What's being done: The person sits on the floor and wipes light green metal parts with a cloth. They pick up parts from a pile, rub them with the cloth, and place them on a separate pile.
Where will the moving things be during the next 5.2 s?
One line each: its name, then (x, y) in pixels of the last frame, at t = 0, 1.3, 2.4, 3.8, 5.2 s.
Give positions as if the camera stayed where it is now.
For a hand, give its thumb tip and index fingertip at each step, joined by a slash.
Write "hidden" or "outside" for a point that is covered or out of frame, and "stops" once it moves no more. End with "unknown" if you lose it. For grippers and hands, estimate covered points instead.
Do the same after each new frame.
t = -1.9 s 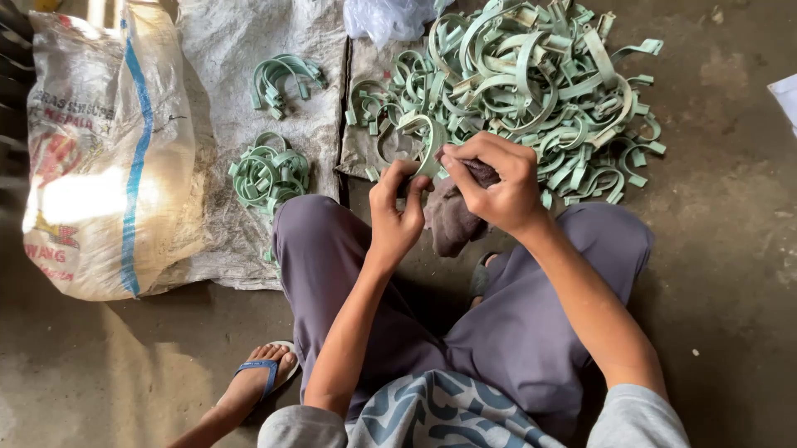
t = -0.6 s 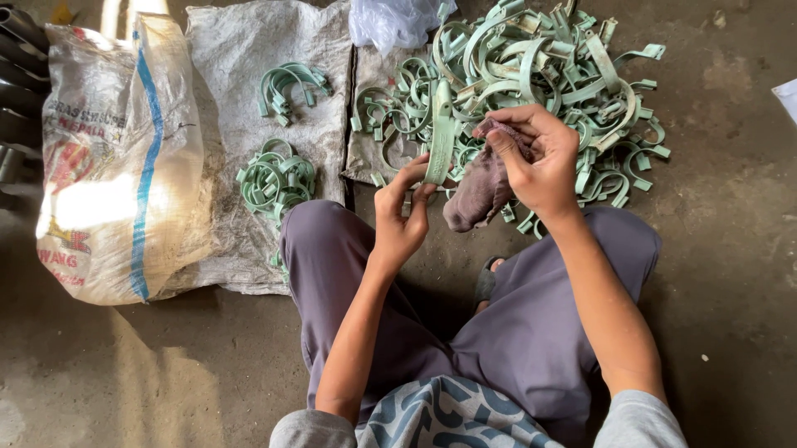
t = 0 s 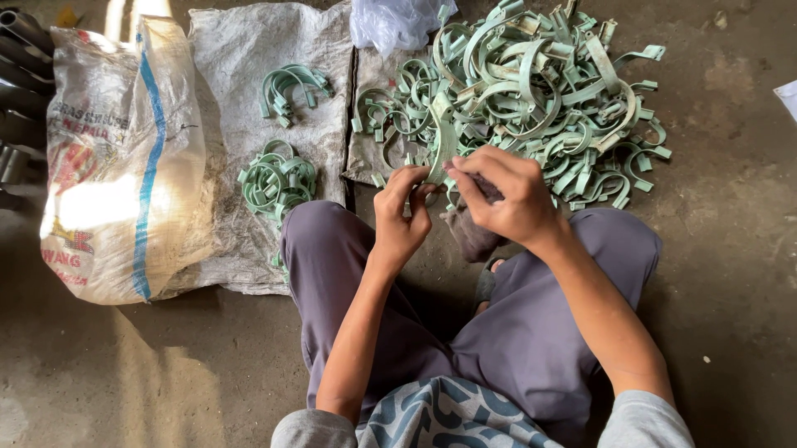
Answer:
light green curved clamp: (443, 139) (417, 128) (439, 147) (471, 182) (466, 148)
mauve cloth rag: (476, 224) (487, 179) (477, 189) (494, 208) (458, 224)
left hand: (429, 181)/(435, 177) (409, 175)/(416, 173) (428, 184)/(440, 180) (454, 192)/(456, 193) (437, 182)/(448, 181)
right hand: (449, 167)/(452, 170) (494, 123)/(499, 109) (487, 118)/(481, 120) (487, 135)/(484, 138) (478, 149)/(464, 152)

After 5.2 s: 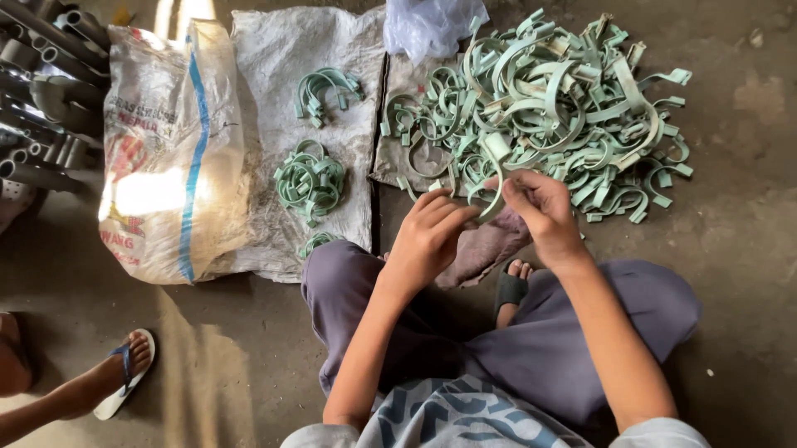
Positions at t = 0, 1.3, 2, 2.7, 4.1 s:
light green curved clamp: (496, 184) (502, 205) (479, 192) (482, 187) (481, 204)
mauve cloth rag: (483, 246) (515, 222) (483, 248) (502, 220) (512, 228)
left hand: (469, 213)/(478, 212) (479, 206)/(489, 185) (486, 205)/(479, 189) (473, 199)/(486, 186) (461, 194)/(475, 191)
right hand: (506, 185)/(492, 184) (527, 196)/(526, 185) (502, 198)/(503, 190) (507, 175)/(507, 173) (542, 175)/(535, 174)

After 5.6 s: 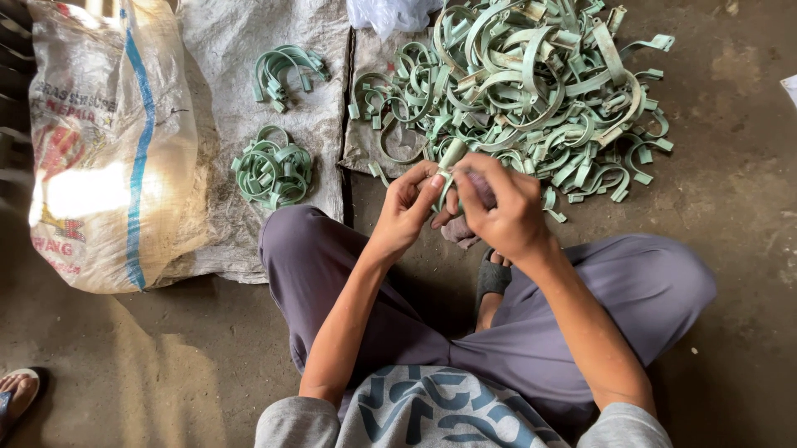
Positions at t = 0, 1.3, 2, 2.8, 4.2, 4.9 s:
light green curved clamp: (448, 168) (399, 136) (447, 167) (458, 174) (441, 151) (458, 159)
mauve cloth rag: (466, 218) (465, 209) (480, 206) (482, 215) (469, 212) (466, 208)
left hand: (443, 175)/(452, 184) (438, 179)/(443, 184) (446, 179)/(444, 175) (460, 187)/(461, 176) (435, 179)/(436, 158) (450, 188)/(450, 171)
right hand: (462, 174)/(460, 169) (476, 154)/(476, 149) (483, 155)/(482, 151) (488, 154)/(485, 151) (465, 173)/(463, 167) (469, 169)/(467, 162)

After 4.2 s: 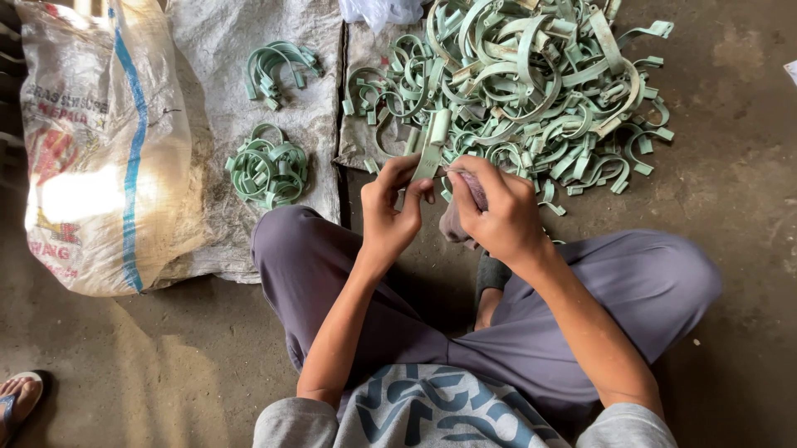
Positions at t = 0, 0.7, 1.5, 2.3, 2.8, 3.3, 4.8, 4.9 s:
light green curved clamp: (431, 149) (448, 157) (437, 158) (428, 148) (446, 156) (449, 153) (447, 173) (452, 177)
mauve cloth rag: (461, 212) (457, 207) (467, 207) (452, 219) (458, 209) (464, 232) (474, 213) (480, 209)
left hand: (426, 177)/(426, 156) (441, 186)/(440, 169) (442, 191)/(438, 161) (424, 194)/(425, 180) (434, 192)/(441, 182) (435, 193)/(440, 183) (442, 211)/(439, 203) (443, 214)/(439, 206)
right hand: (455, 172)/(453, 165) (459, 168)/(458, 160) (480, 158)/(477, 155) (438, 183)/(433, 177) (460, 152)/(457, 143) (450, 192)/(445, 187) (494, 147)/(489, 147) (493, 146)/(491, 143)

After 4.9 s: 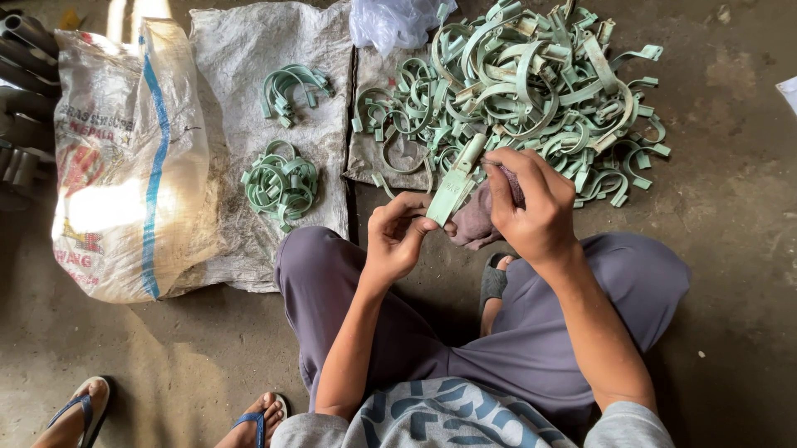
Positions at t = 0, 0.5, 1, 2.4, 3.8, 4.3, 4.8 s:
light green curved clamp: (453, 185) (451, 187) (448, 184) (436, 169) (412, 166) (406, 168) (403, 148)
mauve cloth rag: (478, 214) (467, 224) (471, 217) (481, 219) (470, 231) (461, 238) (460, 237)
left hand: (445, 219)/(442, 212) (445, 218)/(446, 212) (434, 211)/(439, 209) (420, 199)/(424, 198) (418, 199)/(411, 165) (408, 185)/(396, 147) (425, 190)/(420, 166)
right hand: (489, 158)/(488, 156) (476, 173)/(472, 169) (469, 176)/(465, 173) (485, 163)/(481, 160) (482, 163)/(472, 157) (435, 219)/(435, 196) (429, 212)/(438, 169)

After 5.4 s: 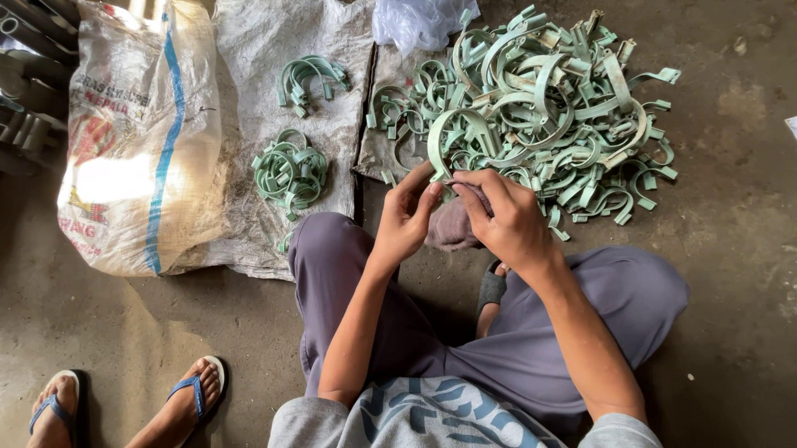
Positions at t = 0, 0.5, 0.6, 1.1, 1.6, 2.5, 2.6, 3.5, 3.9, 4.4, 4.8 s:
light green curved clamp: (443, 137) (429, 138) (439, 146) (424, 132) (454, 152) (398, 178) (372, 162) (279, 174) (268, 156) (353, 101) (394, 127)
mauve cloth rag: (456, 221) (455, 236) (453, 234) (446, 225) (467, 236) (448, 260) (429, 246) (529, 269) (499, 260) (382, 163) (394, 184)
left hand: (439, 182)/(446, 159) (427, 179)/(430, 158) (437, 184)/(441, 162) (425, 173)/(426, 153) (472, 204)/(459, 175) (363, 232)/(375, 201) (349, 213)/(363, 187) (270, 183)/(271, 186) (276, 167)/(282, 164) (336, 181)/(348, 154) (394, 204)/(394, 171)
right hand: (455, 184)/(456, 176) (445, 193)/(448, 188) (450, 188)/(452, 181) (435, 187)/(437, 179) (470, 176)/(470, 165) (434, 187)/(423, 191) (409, 169)/(400, 162) (550, 233)/(556, 221) (535, 234)/(548, 220) (393, 181)/(405, 156) (383, 175)/(383, 162)

